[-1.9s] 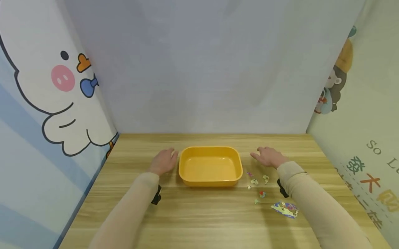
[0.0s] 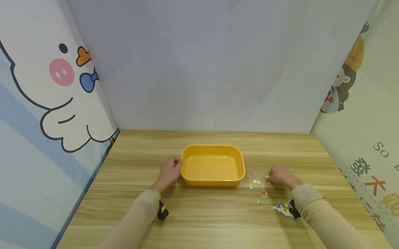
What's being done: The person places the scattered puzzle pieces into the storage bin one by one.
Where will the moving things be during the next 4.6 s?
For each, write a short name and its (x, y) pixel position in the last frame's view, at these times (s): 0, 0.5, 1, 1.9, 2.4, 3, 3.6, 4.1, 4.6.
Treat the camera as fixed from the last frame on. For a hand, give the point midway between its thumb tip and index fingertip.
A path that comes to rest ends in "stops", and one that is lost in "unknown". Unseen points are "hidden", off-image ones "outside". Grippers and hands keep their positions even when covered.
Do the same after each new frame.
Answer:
small cream puzzle piece: (267, 178) (268, 178) (268, 177) (247, 154) (238, 153) (230, 154) (221, 155) (210, 156) (202, 159)
right hand: (264, 175) (263, 176) (261, 173) (243, 150) (234, 149) (226, 150) (218, 150) (207, 151) (199, 155)

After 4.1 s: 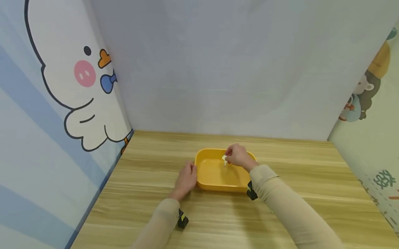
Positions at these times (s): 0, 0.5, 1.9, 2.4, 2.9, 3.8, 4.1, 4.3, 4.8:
small cream puzzle piece: (224, 160) (215, 162) (205, 166) stops
right hand: (222, 155) (213, 159) (204, 162) (203, 162) (204, 162) (204, 162) (203, 162) (204, 161) (210, 154)

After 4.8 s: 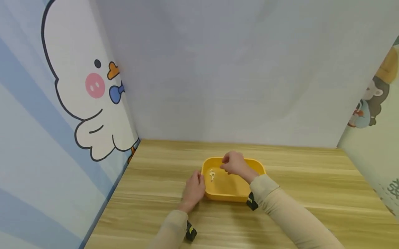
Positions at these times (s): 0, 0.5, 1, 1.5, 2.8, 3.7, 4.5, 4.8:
right hand: (218, 162) (235, 158) (257, 163) (264, 168) (268, 185) (269, 187) (268, 186) (268, 184)

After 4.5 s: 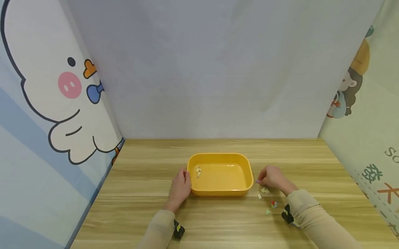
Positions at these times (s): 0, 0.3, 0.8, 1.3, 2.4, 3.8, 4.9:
pink puzzle piece: (257, 181) (257, 180) (258, 178) (258, 175) (251, 167) (231, 166) (216, 166)
right hand: (253, 179) (253, 177) (252, 175) (252, 172) (245, 164) (227, 164) (213, 164)

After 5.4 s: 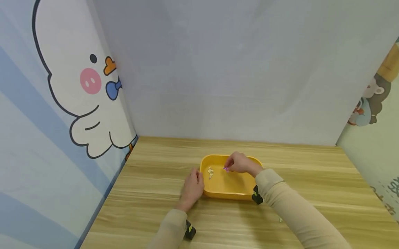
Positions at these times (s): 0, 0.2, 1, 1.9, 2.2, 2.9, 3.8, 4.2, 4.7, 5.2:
pink puzzle piece: (226, 169) (224, 170) (219, 171) stops
right hand: (222, 166) (220, 167) (215, 169) (214, 169) (214, 169) (214, 169) (220, 165) (223, 162) (232, 162) (240, 161)

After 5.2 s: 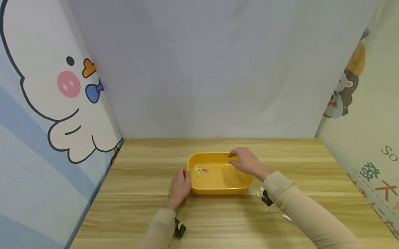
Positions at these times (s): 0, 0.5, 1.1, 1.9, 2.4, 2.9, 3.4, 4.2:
right hand: (225, 158) (238, 156) (251, 165) (256, 180) (258, 185) stops

